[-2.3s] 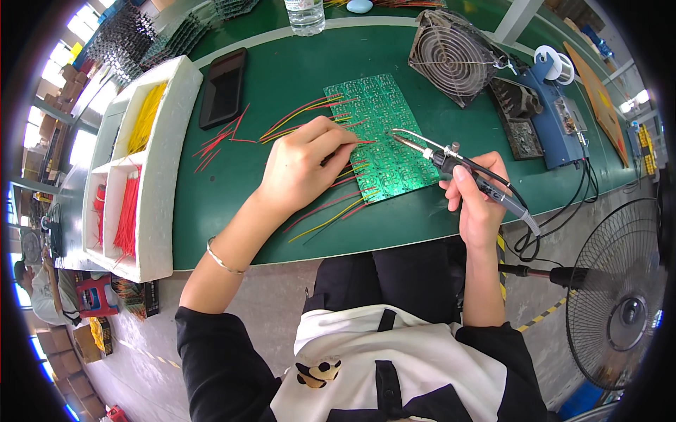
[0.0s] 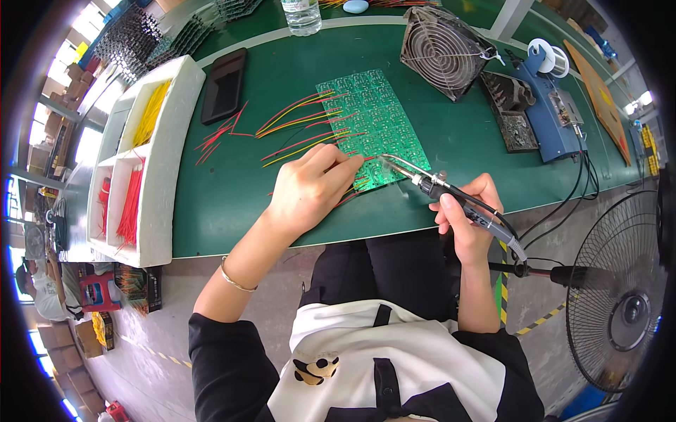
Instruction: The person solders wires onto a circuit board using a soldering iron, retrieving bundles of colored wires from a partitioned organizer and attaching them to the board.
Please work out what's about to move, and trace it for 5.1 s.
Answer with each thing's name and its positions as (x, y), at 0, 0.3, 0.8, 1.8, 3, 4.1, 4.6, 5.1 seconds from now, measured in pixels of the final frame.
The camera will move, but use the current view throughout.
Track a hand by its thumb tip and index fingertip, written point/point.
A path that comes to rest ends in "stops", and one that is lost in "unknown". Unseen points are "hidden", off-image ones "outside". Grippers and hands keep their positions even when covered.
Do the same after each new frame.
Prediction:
soldering iron: (446, 192) (446, 191) (455, 186) (452, 218) (447, 223) (445, 223) (457, 209) (483, 169)
short red wires: (369, 157) (369, 158) (357, 157) (372, 186) (368, 186) (369, 186) (362, 184) (228, 134)
left hand: (350, 170)/(361, 161) (351, 169)/(360, 161) (333, 167)/(343, 155) (357, 199)/(363, 189) (349, 198)/(358, 188) (353, 198)/(361, 188) (351, 196)/(357, 188) (211, 140)/(206, 129)
right hand: (445, 195)/(461, 198) (447, 195)/(462, 197) (460, 188)/(471, 194) (451, 222)/(466, 220) (444, 225)/(461, 223) (444, 226)/(462, 227) (465, 215)/(475, 217) (488, 172)/(493, 181)

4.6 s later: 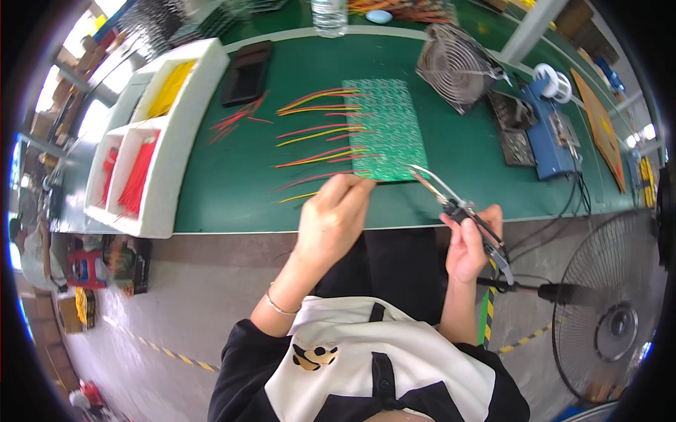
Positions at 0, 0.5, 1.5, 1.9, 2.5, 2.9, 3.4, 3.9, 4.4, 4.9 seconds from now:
soldering iron: (461, 214) (487, 181) (475, 176) (480, 165) (453, 110) (454, 111) (447, 109) (445, 111) (438, 116) (439, 117)
bundle of black wires: hidden hidden (130, 87) (93, 79) (327, 70) (340, 66) (322, 65) (336, 80) (349, 91) (347, 90)
short red wires: (377, 181) (260, 114) hidden hidden hidden hidden hidden hidden hidden hidden
left hand: (364, 192)/(372, 183) (242, 117)/(240, 106) (138, 89)/(138, 89) (104, 84)/(98, 79) (337, 81)/(331, 91) (350, 78)/(340, 85) (338, 79)/(334, 84) (344, 97)/(342, 98) (355, 97)/(343, 103) (349, 100)/(342, 101)
right hand: (467, 220)/(476, 223) (491, 184)/(495, 193) (483, 180)/(487, 189) (487, 169)/(492, 178) (450, 106)/(457, 113) (449, 108)/(458, 115) (449, 107)/(456, 114) (443, 110)/(453, 118) (439, 112)/(449, 121) (437, 113)/(448, 122)

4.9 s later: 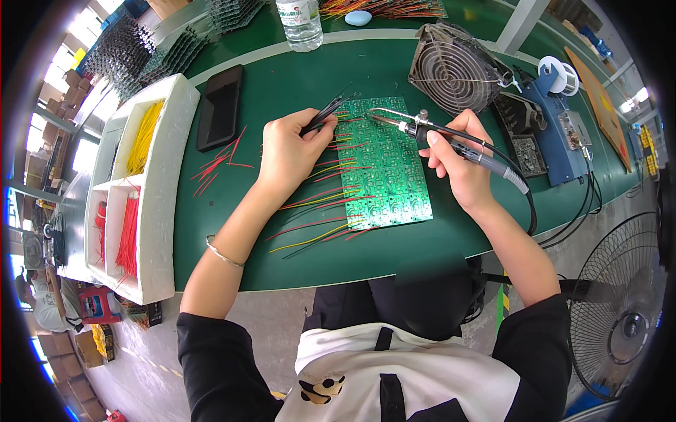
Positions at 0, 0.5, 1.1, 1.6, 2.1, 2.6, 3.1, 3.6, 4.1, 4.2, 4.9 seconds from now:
soldering iron: (433, 135) (431, 136) (435, 137) (432, 137) (430, 153) (433, 141) (429, 145) (427, 146) (432, 144) (435, 142) (444, 139)
bundle of black wires: (324, 114) (324, 115) (324, 115) (325, 115) (325, 116) (323, 117) (324, 117) (323, 117) (323, 116) (323, 117) (232, 76)
left hand: (328, 125)/(321, 127) (330, 123)/(319, 131) (330, 124)/(320, 131) (331, 127)/(328, 123) (331, 126)/(328, 123) (331, 127)/(326, 123) (331, 126)/(327, 124) (330, 127)/(328, 123) (329, 128)/(328, 124) (329, 128)/(328, 124) (253, 87)/(259, 90)
right hand: (430, 131)/(445, 139) (430, 133)/(444, 140) (433, 136)/(447, 139) (431, 134)/(444, 141) (418, 152)/(438, 153) (426, 145)/(446, 145) (420, 149)/(439, 151) (419, 150)/(436, 151) (426, 147)/(441, 147) (429, 144)/(444, 144) (438, 139)/(453, 143)

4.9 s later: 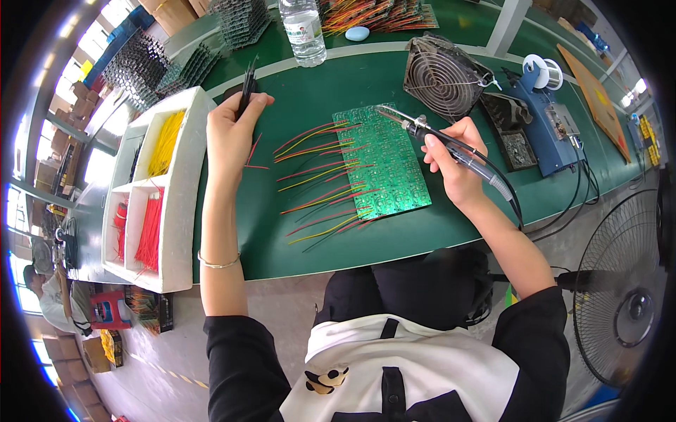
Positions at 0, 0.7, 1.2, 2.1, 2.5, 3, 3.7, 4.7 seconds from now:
soldering iron: (433, 137) (434, 160) (434, 164) (425, 168) (434, 165) (459, 160) (454, 187) (437, 197)
bundle of black wires: (247, 90) (332, 135) (339, 139) (339, 140) (340, 140) (317, 117) (337, 160) (339, 162)
left hand: (266, 99)/(271, 101) (343, 150)/(337, 148) (347, 150)/(338, 153) (346, 152)/(337, 158) (346, 152)/(339, 156) (315, 128)/(317, 131) (348, 169)/(341, 173) (350, 172)/(346, 170)
right hand: (427, 138)/(442, 140) (431, 158)/(446, 162) (429, 164)/(444, 166) (421, 170)/(438, 170) (429, 165)/(446, 166) (456, 163)/(469, 168) (450, 188)/(463, 192) (431, 199)/(447, 198)

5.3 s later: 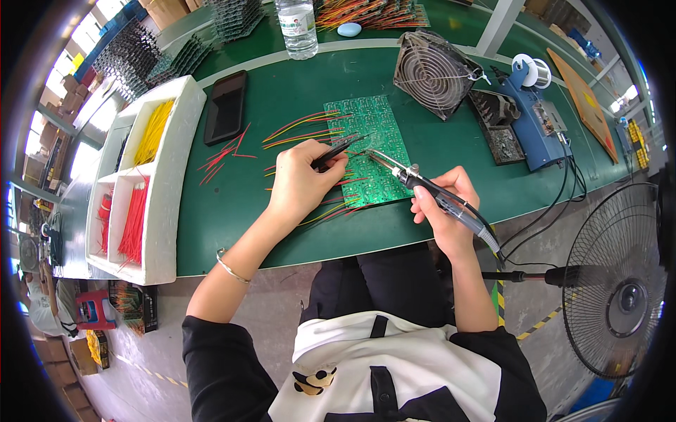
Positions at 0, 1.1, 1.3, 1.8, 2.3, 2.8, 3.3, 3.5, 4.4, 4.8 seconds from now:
soldering iron: (423, 187) (426, 187) (425, 186) (422, 187) (437, 182) (442, 181) (452, 187) (448, 191) (434, 208) (433, 209)
bundle of black wires: (332, 154) (334, 157) (335, 156) (334, 158) (334, 157) (302, 118) (316, 180) (315, 180) (325, 189) (326, 190)
left hand: (342, 162)/(338, 159) (340, 160)/(337, 152) (341, 161)/(338, 152) (341, 161)/(337, 154) (340, 162)/(337, 153) (304, 129)/(308, 130) (330, 184)/(320, 187) (331, 188)/(328, 188) (328, 185)/(328, 180) (332, 185)/(331, 182)
right hand: (417, 189)/(433, 189) (420, 189)/(437, 190) (418, 189)/(435, 190) (416, 190)/(433, 192) (431, 185)/(445, 186) (439, 182)/(450, 183) (446, 191)/(458, 192) (442, 195)/(454, 196) (429, 210)/(444, 210) (428, 211)/(444, 212)

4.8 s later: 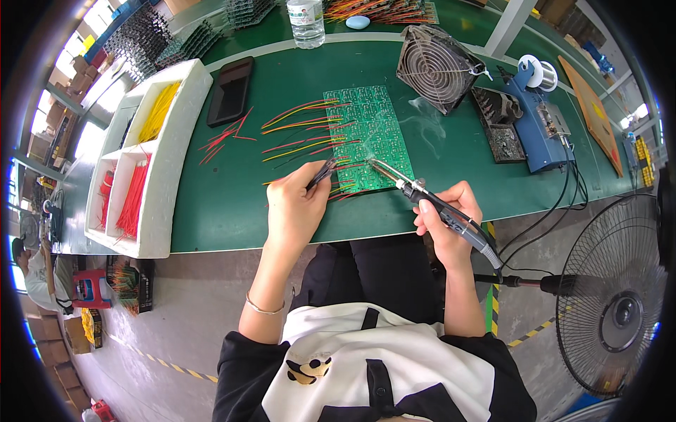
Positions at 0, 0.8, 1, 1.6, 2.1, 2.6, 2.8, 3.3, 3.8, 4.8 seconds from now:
soldering iron: (427, 199) (433, 198) (433, 199) (458, 194) (454, 209) (435, 225) (430, 226) (429, 228) (442, 218) (462, 169)
bundle of black wires: (321, 174) (322, 174) (321, 174) (287, 192) (323, 205) (336, 214) (340, 216) (341, 218) (342, 215) (117, 94)
left hand: (327, 170)/(326, 167) (322, 179)/(325, 166) (321, 179)/(323, 167) (296, 184)/(290, 183) (337, 197)/(337, 191) (333, 212)/(346, 189) (335, 211)/(346, 189) (337, 209)/(347, 192) (337, 209)/(347, 189) (121, 102)/(115, 102)
right hand: (421, 202)/(437, 204) (427, 200)/(443, 203) (428, 202)/(442, 203) (456, 194)/(465, 202) (449, 213)/(462, 213) (431, 230)/(448, 226) (427, 231)/(444, 227) (425, 233)/(442, 230) (440, 222)/(455, 218) (465, 170)/(470, 178)

